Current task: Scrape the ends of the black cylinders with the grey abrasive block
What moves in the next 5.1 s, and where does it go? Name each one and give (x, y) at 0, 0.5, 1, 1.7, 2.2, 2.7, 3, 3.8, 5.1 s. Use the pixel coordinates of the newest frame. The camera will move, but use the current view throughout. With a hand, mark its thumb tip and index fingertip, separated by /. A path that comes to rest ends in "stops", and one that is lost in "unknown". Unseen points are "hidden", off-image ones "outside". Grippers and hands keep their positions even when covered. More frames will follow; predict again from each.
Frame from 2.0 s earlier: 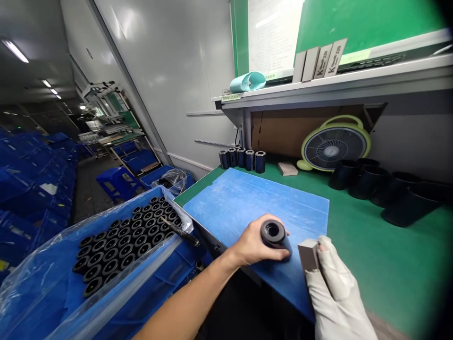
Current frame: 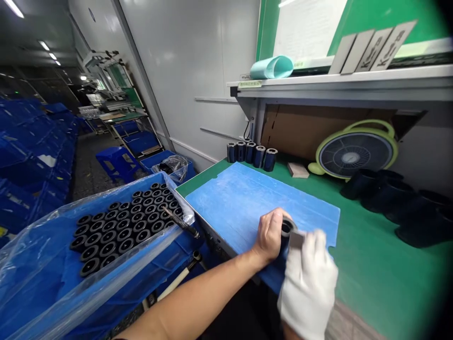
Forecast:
black cylinder: (286, 234) (280, 232) (278, 232) (273, 223) (276, 236) (298, 246) (283, 240) (279, 235) (295, 238)
grey abrasive block: (297, 242) (311, 250) (298, 238) (283, 223) (343, 263) (309, 240) (289, 226) (282, 213) (340, 245)
left hand: (277, 205)/(293, 219) (277, 200)/(291, 217) (268, 195)/(282, 211) (270, 197)/(281, 210) (283, 224)/(283, 215) (302, 266)/(296, 235) (294, 257)/(294, 236) (291, 251)/(293, 245) (298, 258)/(290, 227)
right hand: (301, 229)/(303, 211) (309, 245)/(313, 223) unknown

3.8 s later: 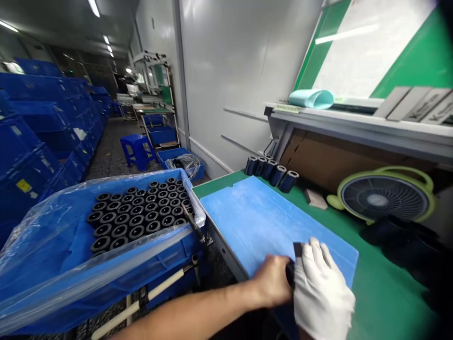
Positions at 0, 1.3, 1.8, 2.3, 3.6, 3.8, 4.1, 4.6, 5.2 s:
black cylinder: (291, 274) (310, 284) (313, 288) (316, 295) (308, 289) (299, 290) (291, 285) (309, 296) (294, 287)
grey abrasive block: (299, 251) (362, 308) (353, 336) (328, 321) (400, 338) (309, 293) (300, 279) (307, 299) (304, 281)
left hand: (303, 297)/(306, 291) (312, 308)/(306, 270) (307, 308)/(312, 277) (310, 308)/(319, 283) (306, 312)/(308, 279) (302, 309)/(309, 284) (299, 300)/(306, 286) (301, 299)/(308, 289) (300, 301)/(306, 290)
right hand: (302, 293)/(294, 275) (361, 328)/(362, 297) outside/(366, 322) (324, 319)/(323, 303) outside/(385, 327) (318, 296)/(309, 283) (300, 300)/(297, 287) (299, 298)/(297, 292) (306, 271)/(305, 273)

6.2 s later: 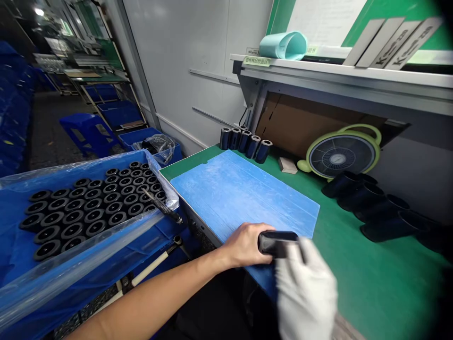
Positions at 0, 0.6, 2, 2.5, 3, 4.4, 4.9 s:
black cylinder: (277, 241) (268, 238) (280, 241) (265, 232) (278, 241) (274, 236) (278, 230)
grey abrasive block: (286, 249) (278, 230) hidden (270, 226) (295, 234) hidden (287, 238)
left hand: (275, 256)/(279, 236) (274, 253)/(278, 238) (273, 258)/(281, 235) (273, 253)/(277, 240) (274, 257)/(281, 236) (273, 237)/(279, 213) (276, 200)/(285, 218)

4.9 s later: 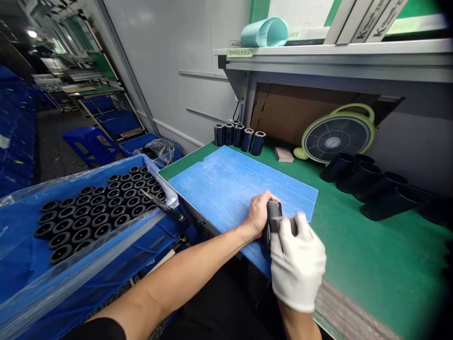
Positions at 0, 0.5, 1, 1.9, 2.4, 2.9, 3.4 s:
black cylinder: (274, 219) (276, 224) (274, 228) (273, 216) (274, 227) (273, 249) (272, 246)
grey abrasive block: (282, 226) (278, 244) (281, 271) (277, 210) (281, 219) (286, 229) (292, 239)
left hand: (270, 190)/(280, 207) (267, 191)/(280, 207) (267, 190)/(278, 206) (270, 193)/(282, 208) (270, 189)/(283, 207) (279, 265)/(269, 236) (277, 268)/(278, 238)
right hand: (278, 239)/(279, 237) (273, 233)/(277, 231) (279, 264)/(282, 255) (273, 236)/(277, 232) unknown

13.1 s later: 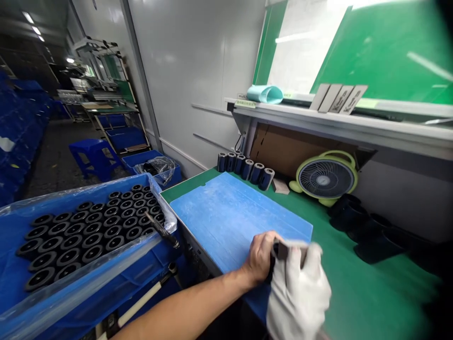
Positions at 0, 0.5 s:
grey abrasive block: (290, 249) (308, 289)
black cylinder: (273, 263) (260, 254)
left hand: (278, 236)/(285, 244) (262, 248)/(266, 232)
right hand: (284, 253)/(286, 250) (313, 293)/(300, 269)

